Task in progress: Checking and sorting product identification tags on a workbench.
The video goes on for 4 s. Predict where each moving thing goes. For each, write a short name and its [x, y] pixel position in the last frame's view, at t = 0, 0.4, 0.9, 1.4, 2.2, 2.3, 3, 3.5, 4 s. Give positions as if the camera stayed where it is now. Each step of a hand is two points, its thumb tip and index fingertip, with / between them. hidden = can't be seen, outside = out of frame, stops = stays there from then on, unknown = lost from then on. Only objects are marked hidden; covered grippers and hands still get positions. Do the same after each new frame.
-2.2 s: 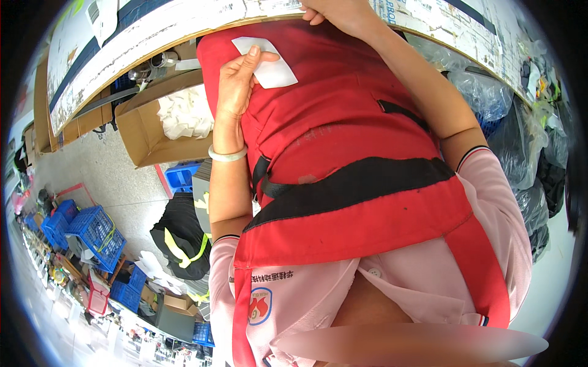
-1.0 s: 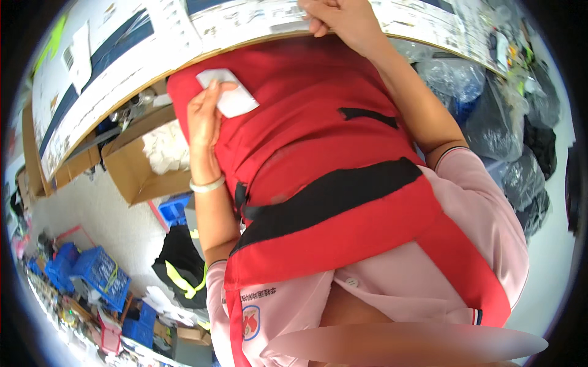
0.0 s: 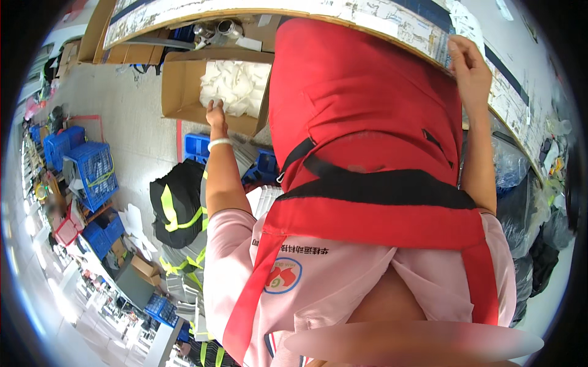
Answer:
barcode label sheet: hidden outside outside [371, 35] [367, 72] [368, 72] [368, 77] [362, 76] [362, 78]
left hand: [221, 99]/[213, 100] [279, 6]/[278, 6] outside [372, 32]/[372, 23] [376, 55]/[379, 56] [376, 56]/[380, 55] [376, 63]/[378, 60] [360, 61]/[364, 60] [360, 63]/[364, 62]
right hand: [452, 47]/[450, 38] [407, 60]/[405, 54] [404, 65]/[400, 59] [382, 62]/[383, 65] [396, 53]/[388, 55] [393, 55]/[385, 56] [388, 54]/[381, 56] [391, 24]/[392, 32] [385, 21]/[386, 28]

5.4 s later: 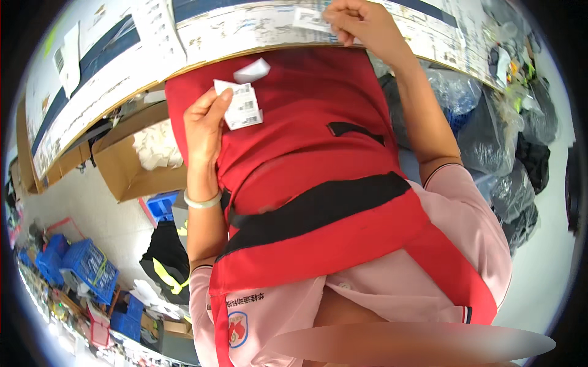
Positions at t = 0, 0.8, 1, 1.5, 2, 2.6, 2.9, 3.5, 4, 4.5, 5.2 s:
barcode label sheet: [240, 105] [234, 107] [235, 102] [222, 106] [224, 104] [224, 104] [225, 104] [228, 104] [237, 102] [241, 104] [234, 107]
small white label strip: [252, 71] [252, 71] [252, 71] [260, 78] [259, 79] [289, 40] [294, 25] [294, 34] stops
product tag in clear sleeve: [311, 19] [368, 20] [373, 22] stops
left hand: [230, 93]/[234, 86] [221, 95]/[226, 90] [221, 92]/[226, 87] [204, 95]/[212, 90] [206, 92]/[214, 87] [207, 92]/[215, 87] [210, 92]/[217, 89] [211, 91]/[218, 88] [219, 90]/[226, 85] [219, 84]/[236, 87] [210, 87]/[220, 88]
right hand: [325, 16]/[324, 21] [374, 18]/[382, 23] [378, 22]/[386, 25] [283, 78]/[284, 76] [279, 80]/[281, 77] [310, 43]/[309, 40] [321, 29]/[317, 23] [294, 11]/[288, 8] [266, 59]/[261, 54] [264, 108]/[265, 105] [287, 16]/[286, 1]

